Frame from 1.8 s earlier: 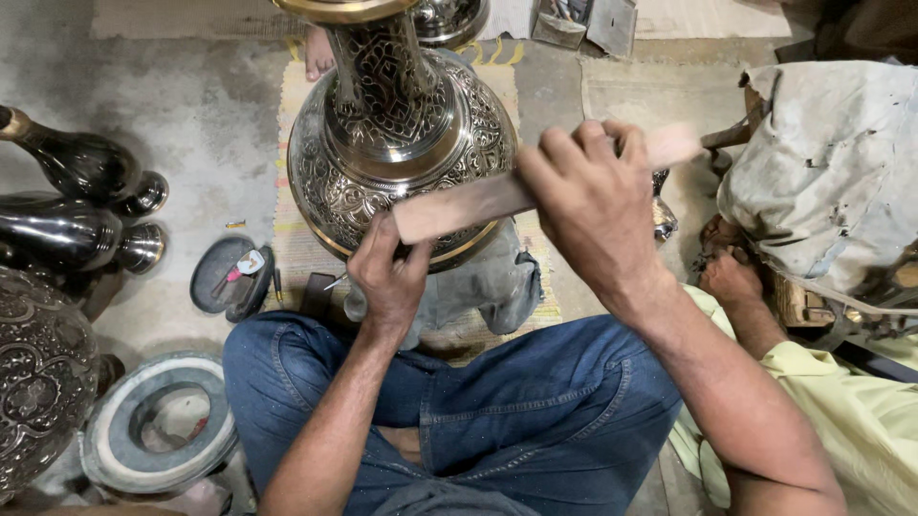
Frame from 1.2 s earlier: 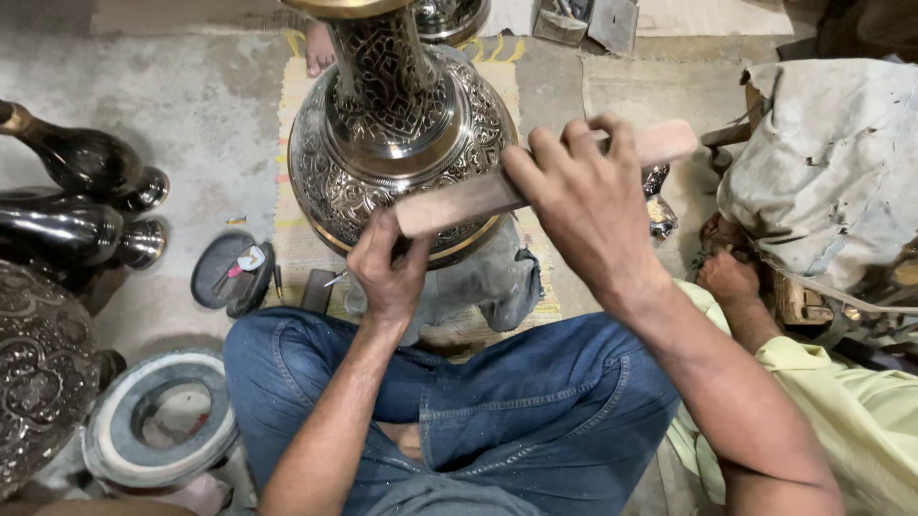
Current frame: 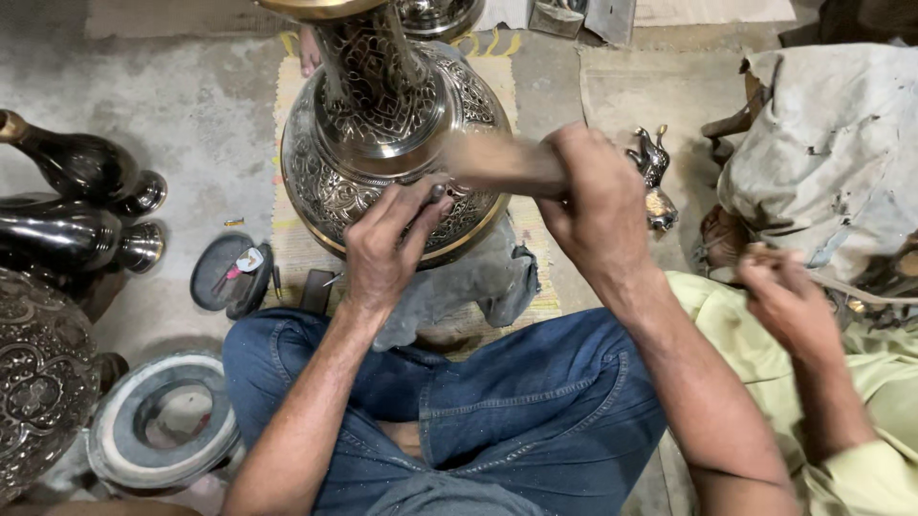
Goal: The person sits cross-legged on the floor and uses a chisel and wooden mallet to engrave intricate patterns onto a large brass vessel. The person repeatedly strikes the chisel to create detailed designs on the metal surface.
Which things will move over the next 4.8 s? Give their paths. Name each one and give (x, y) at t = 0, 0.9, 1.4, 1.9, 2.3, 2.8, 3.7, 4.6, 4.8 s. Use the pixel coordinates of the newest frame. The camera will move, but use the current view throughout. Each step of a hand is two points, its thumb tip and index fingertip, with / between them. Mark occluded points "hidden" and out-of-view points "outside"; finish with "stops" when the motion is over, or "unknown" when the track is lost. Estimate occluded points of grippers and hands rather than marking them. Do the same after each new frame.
large engraved brass vessel: (390, 122) (390, 122) (392, 127) (393, 138) (409, 125) stops
wooden bar mallet: (538, 169) (558, 189) (541, 207) (540, 164) (569, 156) (555, 265) (524, 243) (539, 258) (543, 249)
small metal chisel: (435, 192) (294, 181) (227, 175) (288, 265) (290, 251) (333, 210) (450, 213) (465, 237) (468, 236)
left hand: (434, 210)/(426, 191) outside/(108, 383) (237, 150)/(261, 163) (298, 249)/(322, 260) (294, 248)/(287, 236) (350, 216)/(346, 188) (452, 238)/(467, 201) (461, 252)/(483, 224) (461, 254)/(484, 228)
right hand: (545, 190)/(541, 155) (547, 208)/(568, 189) (514, 195)/(528, 191) (521, 153)/(518, 141) (534, 135)/(546, 121) (521, 255)/(532, 233) (519, 266)/(536, 218) (554, 261)/(572, 247) (555, 253)/(571, 241)

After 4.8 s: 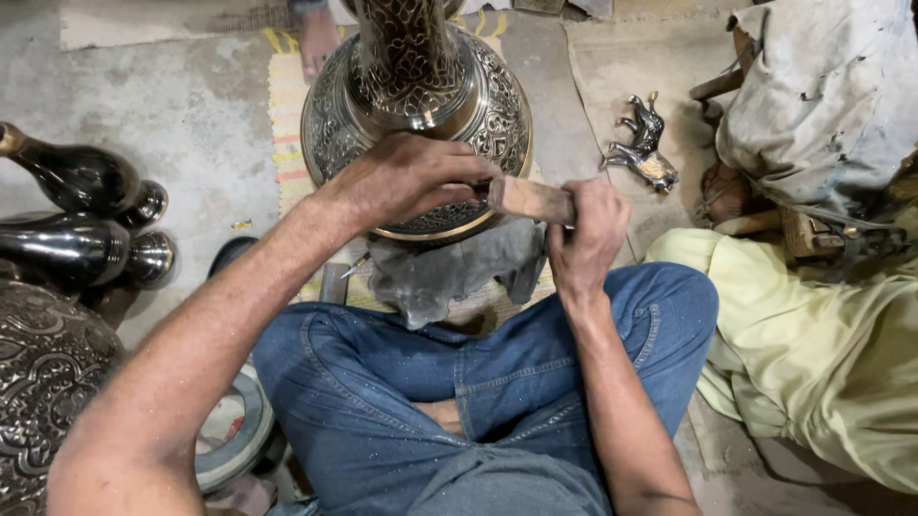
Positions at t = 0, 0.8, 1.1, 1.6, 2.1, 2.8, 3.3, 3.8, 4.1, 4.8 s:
wooden bar mallet: (549, 204) (565, 213) (568, 211) (554, 206) (573, 205) (588, 202) (569, 196) (575, 191) (555, 192) (553, 188)
small metal chisel: (480, 186) (487, 185) (489, 187) (482, 190) (483, 188) (484, 185) (480, 182) (476, 179) (469, 181) (461, 182)
left hand: (475, 204)/(496, 177) (474, 205)/(499, 179) (477, 203)/(499, 178) (480, 206)/(498, 180) (475, 205)/(494, 177) (475, 205)/(494, 177) (468, 204)/(482, 176) stops

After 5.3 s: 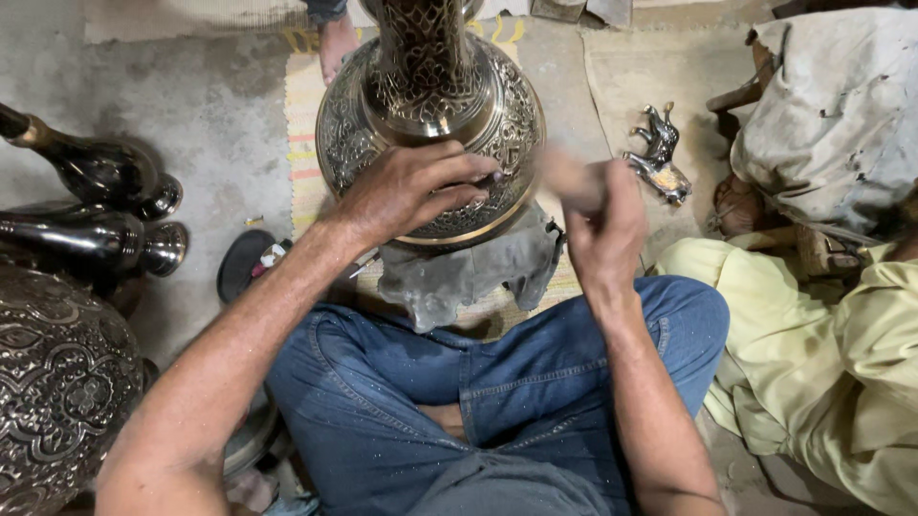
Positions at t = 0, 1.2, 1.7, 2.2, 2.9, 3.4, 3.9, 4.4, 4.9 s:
wooden bar mallet: (581, 186) (556, 183) (567, 183) (569, 174) (562, 169) (558, 161) (554, 151) (542, 158) (523, 140)
small metal chisel: (491, 178) (464, 182) (453, 187) (456, 183) (453, 181) (456, 182) (449, 181) (412, 209) (420, 194)
left hand: (475, 200)/(487, 168) (471, 205)/(474, 176) (468, 206)/(469, 175) (460, 201)/(463, 169) (456, 204)/(456, 171) (455, 202)/(453, 177) (452, 205)/(448, 172) (439, 208)/(433, 179) (437, 205)/(432, 184)
right hand: (570, 201)/(594, 171) (563, 200)/(573, 172) (567, 199)/(572, 171) (568, 188)/(574, 158) (567, 182)/(571, 149) (558, 182)/(565, 145) (556, 180)/(556, 143) (544, 170)/(534, 133) (531, 146)/(524, 106)

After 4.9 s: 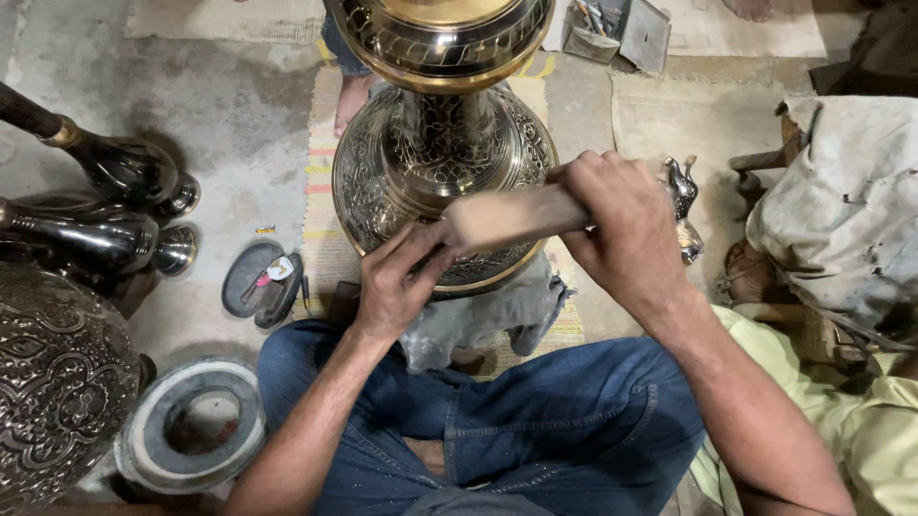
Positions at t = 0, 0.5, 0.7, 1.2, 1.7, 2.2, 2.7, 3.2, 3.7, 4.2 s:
wooden bar mallet: (552, 209) (561, 208) (555, 206) (574, 201) (570, 205) (571, 203) (558, 208) (557, 200) stops
small metal chisel: (438, 241) (428, 254) (442, 229) (429, 255) (427, 261) (428, 264) (430, 265) (433, 257) (419, 259) (417, 265)
right hand: (559, 215)/(557, 177) (561, 212)/(559, 189) (561, 220)/(560, 182) (573, 202)/(566, 175) (561, 204)/(558, 175) (569, 201)/(557, 181) (561, 210)/(558, 179) (566, 201)/(550, 176) (553, 201)/(548, 180) (547, 201)/(543, 177)

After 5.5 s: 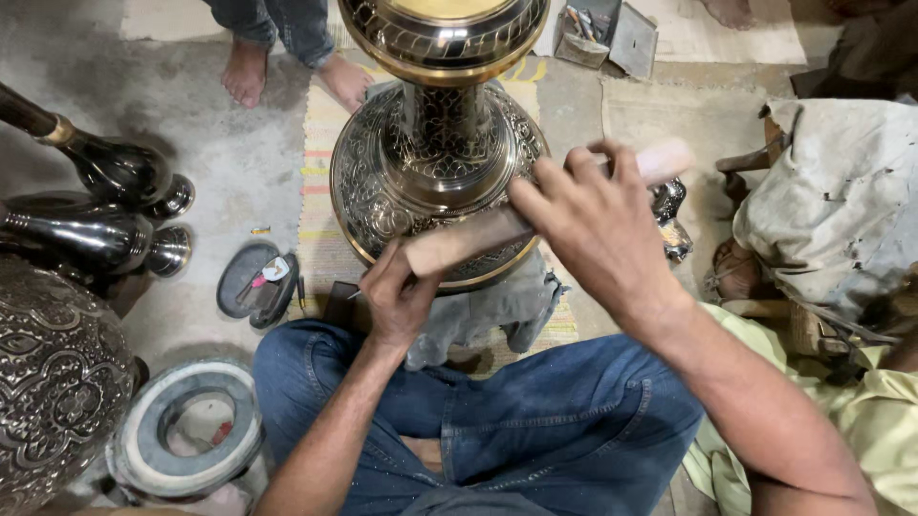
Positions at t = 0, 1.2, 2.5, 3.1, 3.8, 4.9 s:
wooden bar mallet: (546, 208) (543, 209) (561, 215) (579, 235) (559, 213) (557, 287)
small metal chisel: (409, 272) (403, 271) (461, 233) (258, 188) (294, 194) (355, 255)
left hand: (440, 256)/(429, 235) (436, 259)/(418, 233) (440, 263)/(440, 235) (274, 190)/(276, 180) (307, 201)/(294, 193) (362, 251)/(354, 243)
right hand: (531, 207)/(531, 187) (533, 215)/(525, 191) (558, 233)/(555, 202) (546, 229)/(560, 215) (541, 200)/(542, 185) (529, 249)/(544, 229)

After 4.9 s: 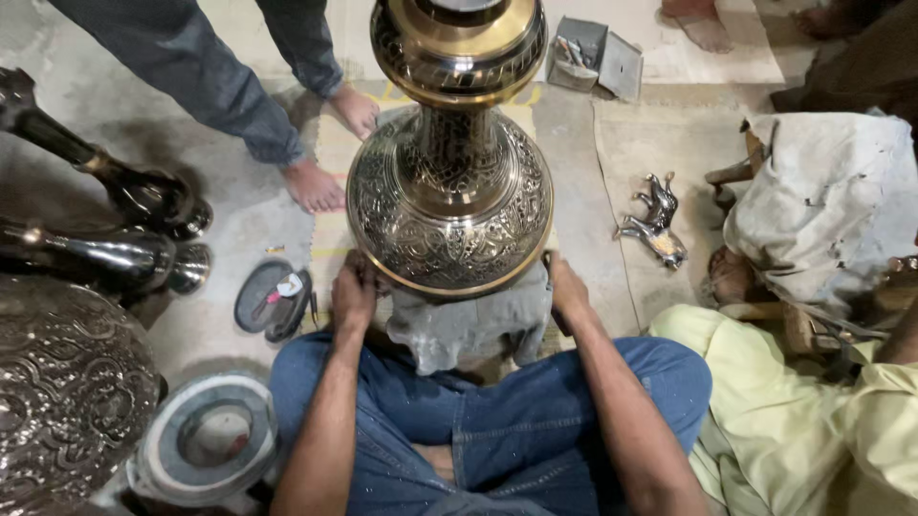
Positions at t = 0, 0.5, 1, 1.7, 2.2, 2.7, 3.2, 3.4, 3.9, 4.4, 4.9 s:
large engraved brass vessel: (452, 166) (451, 163) (451, 163) (448, 153) (454, 161) (457, 164) (484, 154) (484, 174) (469, 333) (485, 369) (461, 359)
wooden bar mallet: (558, 294) (604, 240) (549, 276) (569, 254) (575, 248) (588, 258) (577, 270) (577, 270) (571, 276) (566, 281) (562, 286)
small metal chisel: (361, 269) (322, 252) (381, 238) (306, 203) (324, 196) (325, 207) hidden hidden hidden hidden hidden
left hand: (368, 266)/(360, 258) (332, 248)/(325, 238) (399, 247)/(384, 223) (319, 205)/(316, 194) (330, 199)/(312, 189) (326, 200)/(316, 188) (514, 148)/(476, 89) (529, 142)/(477, 80) (453, 360)/(426, 302) (513, 458)/(529, 439) (494, 447)/(491, 436)
right hand: (529, 259)/(543, 240) (578, 233)/(596, 229) (528, 281)/(535, 253) (545, 238)/(566, 225) (553, 223)/(559, 218) (562, 244)/(584, 228) (575, 219)/(566, 212) (582, 215)/(569, 207) (611, 167)/(595, 164) (421, 258)/(428, 242) (560, 302)/(555, 303)

